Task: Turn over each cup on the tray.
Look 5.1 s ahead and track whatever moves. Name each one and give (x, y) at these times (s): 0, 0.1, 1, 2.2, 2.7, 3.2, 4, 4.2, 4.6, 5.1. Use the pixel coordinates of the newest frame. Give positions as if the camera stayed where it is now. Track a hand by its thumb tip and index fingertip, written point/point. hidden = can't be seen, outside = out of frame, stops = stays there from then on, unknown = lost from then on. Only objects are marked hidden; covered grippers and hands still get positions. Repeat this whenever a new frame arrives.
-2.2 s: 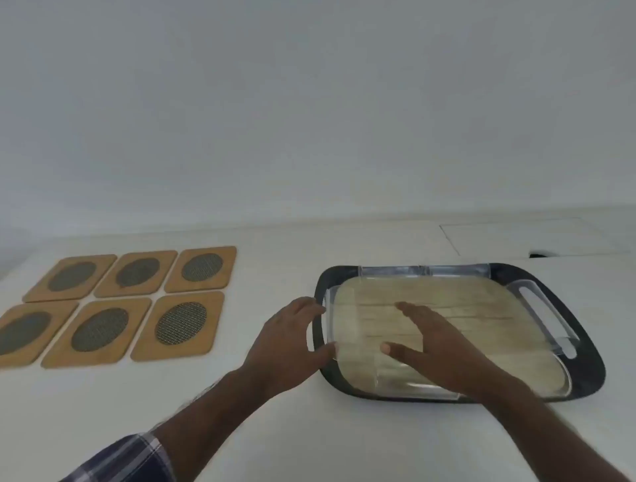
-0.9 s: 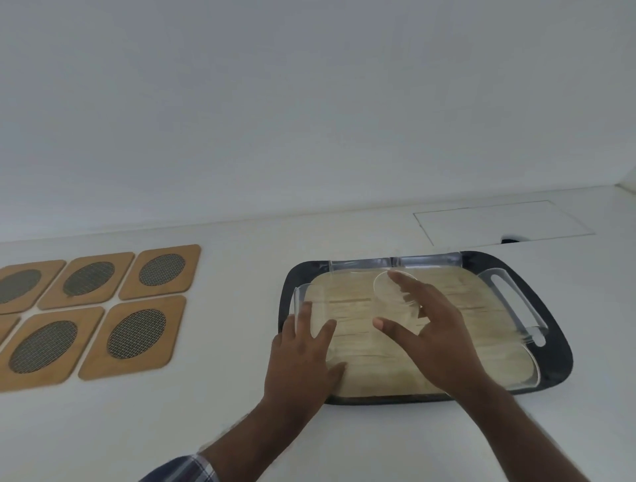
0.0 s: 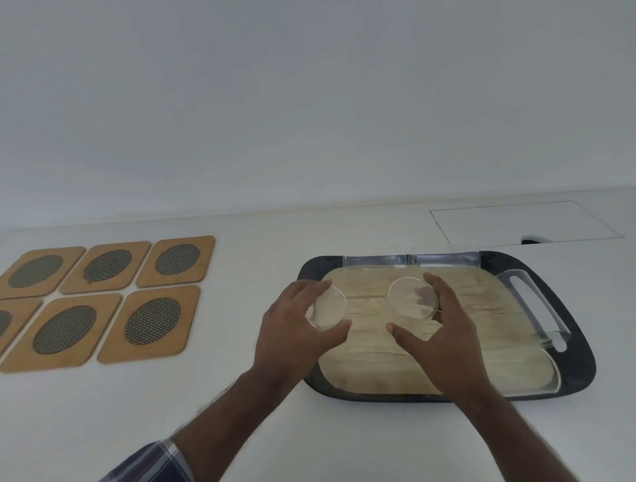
clear glass cup: (410, 306) (409, 309) (389, 315) stops
clear glass cup: (522, 372) (522, 372) (522, 372) (481, 322) (450, 314) (446, 319) stops
clear glass cup: (530, 306) (530, 306) (530, 306) (530, 306) (530, 306) (530, 306) (519, 296) (515, 299) (512, 297) (520, 301)
left hand: (349, 324)/(331, 282) (351, 328)/(334, 285) (350, 339)/(339, 282) (347, 342)/(338, 282) (346, 344)/(338, 283) stops
right hand: (386, 329)/(421, 276) (386, 332)/(417, 280) (369, 339)/(398, 283) (480, 357)/(472, 298) (426, 338)/(444, 295) (431, 356)/(444, 293) (499, 317)/(518, 282) (477, 320)/(508, 283) (485, 306)/(525, 273) (489, 305)/(549, 276)

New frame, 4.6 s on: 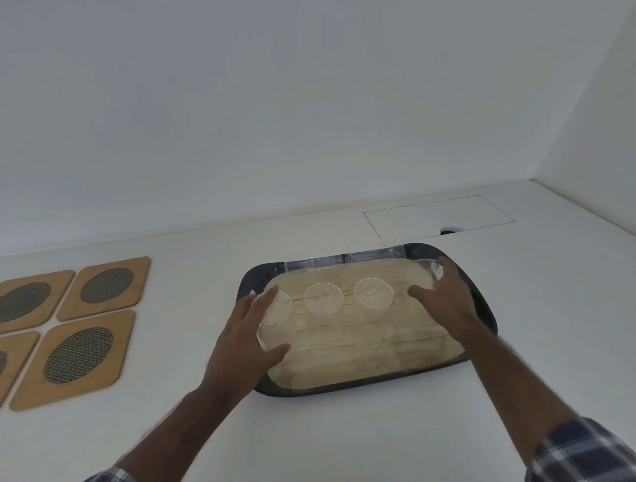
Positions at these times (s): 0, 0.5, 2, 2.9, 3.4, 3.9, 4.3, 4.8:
clear glass cup: (427, 278) (432, 280) (413, 283) (420, 285) stops
clear glass cup: (315, 267) (315, 267) (315, 267) (315, 267) (312, 266) (281, 256) (274, 260) (274, 260)
clear glass cup: (377, 259) (377, 259) (377, 259) (377, 259) (357, 260) (356, 237) (337, 240) (318, 254)
left hand: (287, 347)/(274, 285) (288, 346)/(275, 286) (287, 344)/(276, 286) (298, 279)/(308, 242) (298, 283)/(302, 250) (289, 273)/(283, 242) (284, 274)/(281, 250) (284, 269)/(279, 248)
right hand: (408, 290)/(437, 257) (409, 289)/(453, 257) (400, 297)/(411, 263) (368, 263)/(349, 237) (367, 271)/(343, 257) (353, 257)/(344, 223) (331, 259)/(325, 222) (315, 273)/(305, 236)

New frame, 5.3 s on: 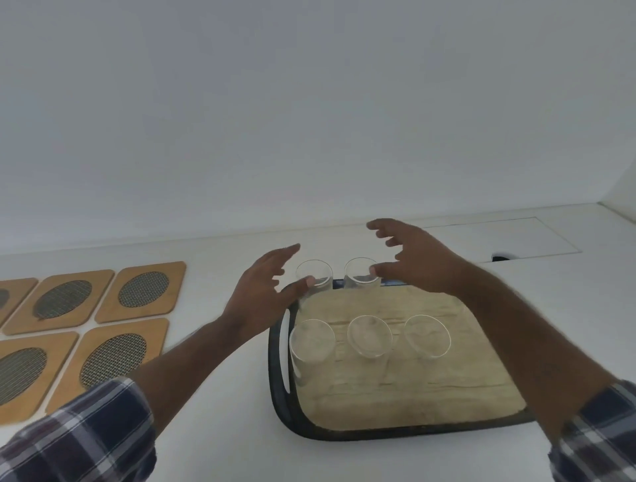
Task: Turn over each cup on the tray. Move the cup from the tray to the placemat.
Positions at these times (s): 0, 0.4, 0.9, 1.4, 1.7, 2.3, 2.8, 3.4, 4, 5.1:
clear glass cup: (313, 352) (313, 352) (315, 349) (284, 350) (270, 358) (208, 354) outside outside outside outside
clear glass cup: (369, 348) (369, 348) (369, 348) (369, 348) (359, 348) (339, 339) (131, 346) outside outside outside
left hand: (313, 277)/(300, 242) (322, 375)/(283, 300) (337, 384)/(309, 329) (314, 382)/(277, 332) (300, 387)/(262, 335) (236, 391)/(194, 332) (27, 413)/outside outside outside outside
right hand: (369, 270)/(368, 225) (372, 342)/(365, 299) (360, 377)/(367, 323) (351, 391)/(392, 343) (338, 386)/(384, 341) (308, 369)/(352, 336) (89, 386)/(138, 326) outside outside outside

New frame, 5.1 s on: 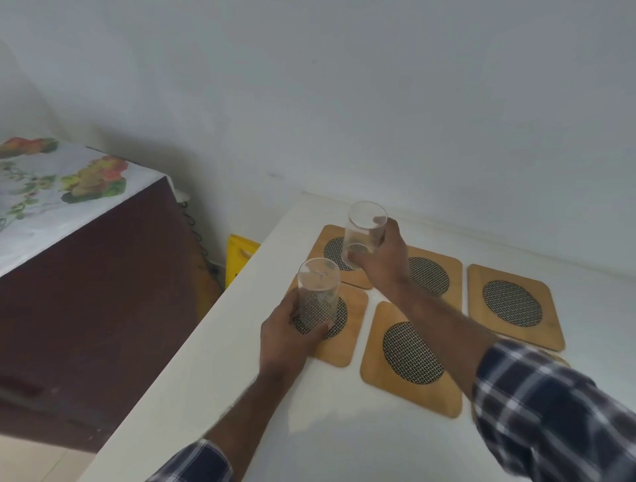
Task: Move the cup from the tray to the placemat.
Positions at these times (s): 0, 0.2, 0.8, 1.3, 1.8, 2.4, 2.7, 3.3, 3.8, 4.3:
clear glass cup: (364, 235) (355, 231) (352, 233) stops
left hand: (334, 323)/(308, 289) (334, 321)/(313, 288) (335, 319)/(314, 287) (337, 332)/(308, 297) (454, 417)/(435, 371) outside outside outside outside outside
right hand: (344, 254)/(372, 222) (339, 246)/(364, 217) (333, 247)/(367, 221) (400, 285)/(441, 257) (599, 413)/outside outside outside outside outside outside

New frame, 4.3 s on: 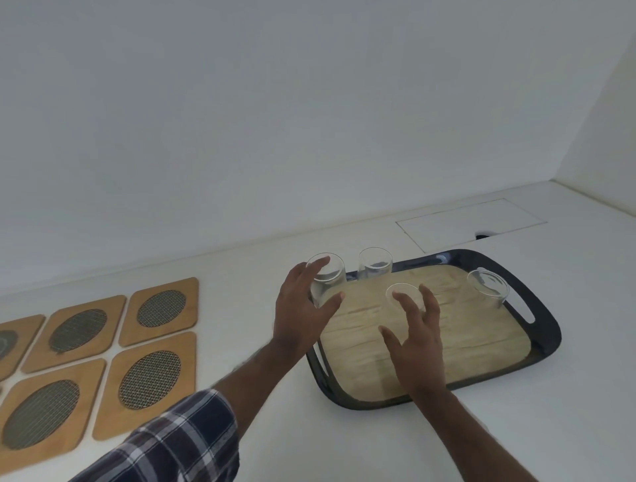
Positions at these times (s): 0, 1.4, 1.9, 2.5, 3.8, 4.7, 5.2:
clear glass cup: (402, 308) (77, 393) (51, 388) (40, 345) (44, 312) (57, 313) (57, 313)
clear glass cup: (327, 279) outside outside (9, 396) (13, 395) (8, 395) outside
left hand: (340, 294)/(326, 259) (11, 414)/outside (21, 405)/outside (38, 415)/outside (31, 412)/outside (33, 415)/(3, 394) (27, 423)/outside
right hand: (382, 328)/(392, 295) (123, 392)/(126, 341) (97, 395)/(92, 347) (64, 366)/(76, 302) (34, 333)/(57, 272) (71, 368)/(113, 307) (108, 381)/(161, 318)

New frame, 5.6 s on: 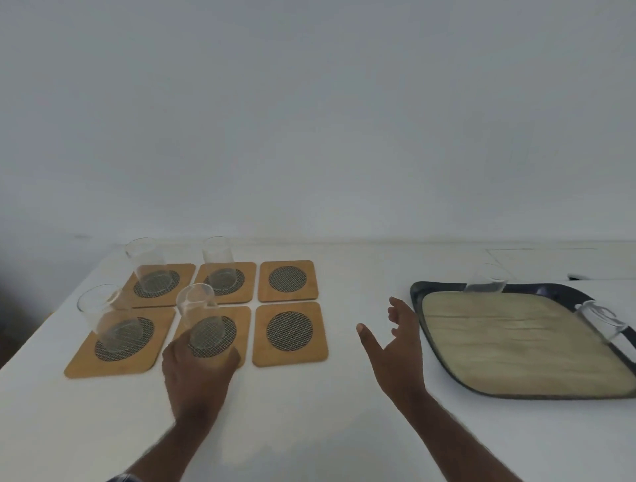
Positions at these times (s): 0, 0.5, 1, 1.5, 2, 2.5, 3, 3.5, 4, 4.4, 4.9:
clear glass cup: (597, 323) (597, 323) (597, 323) (597, 323) (597, 323) (597, 323) (597, 323) (591, 323) (562, 306) (493, 296) (407, 288)
clear glass cup: (485, 283) (485, 283) (485, 283) (484, 284) (496, 285) (497, 324) (480, 320) (480, 319) (464, 317) (416, 318) (316, 318)
left hand: (236, 353)/(192, 334) (339, 363)/(315, 339) (459, 373)/(409, 316) (480, 386)/(422, 322) (495, 375)/(448, 312) (506, 352)/(492, 311) (500, 348)/(477, 303) (501, 349)/(481, 306) (484, 345)/(464, 303) (440, 345)/(415, 306) (340, 341)/(315, 309)
right hand: (360, 326)/(388, 298) (436, 337)/(458, 317) (478, 322)/(509, 304) (467, 291)/(496, 277) (483, 297)/(494, 276) (504, 340)/(492, 305) (566, 335)/(598, 341) (556, 328)/(606, 327) (529, 314)/(562, 307) (467, 314)/(490, 294) (383, 311)/(408, 279)

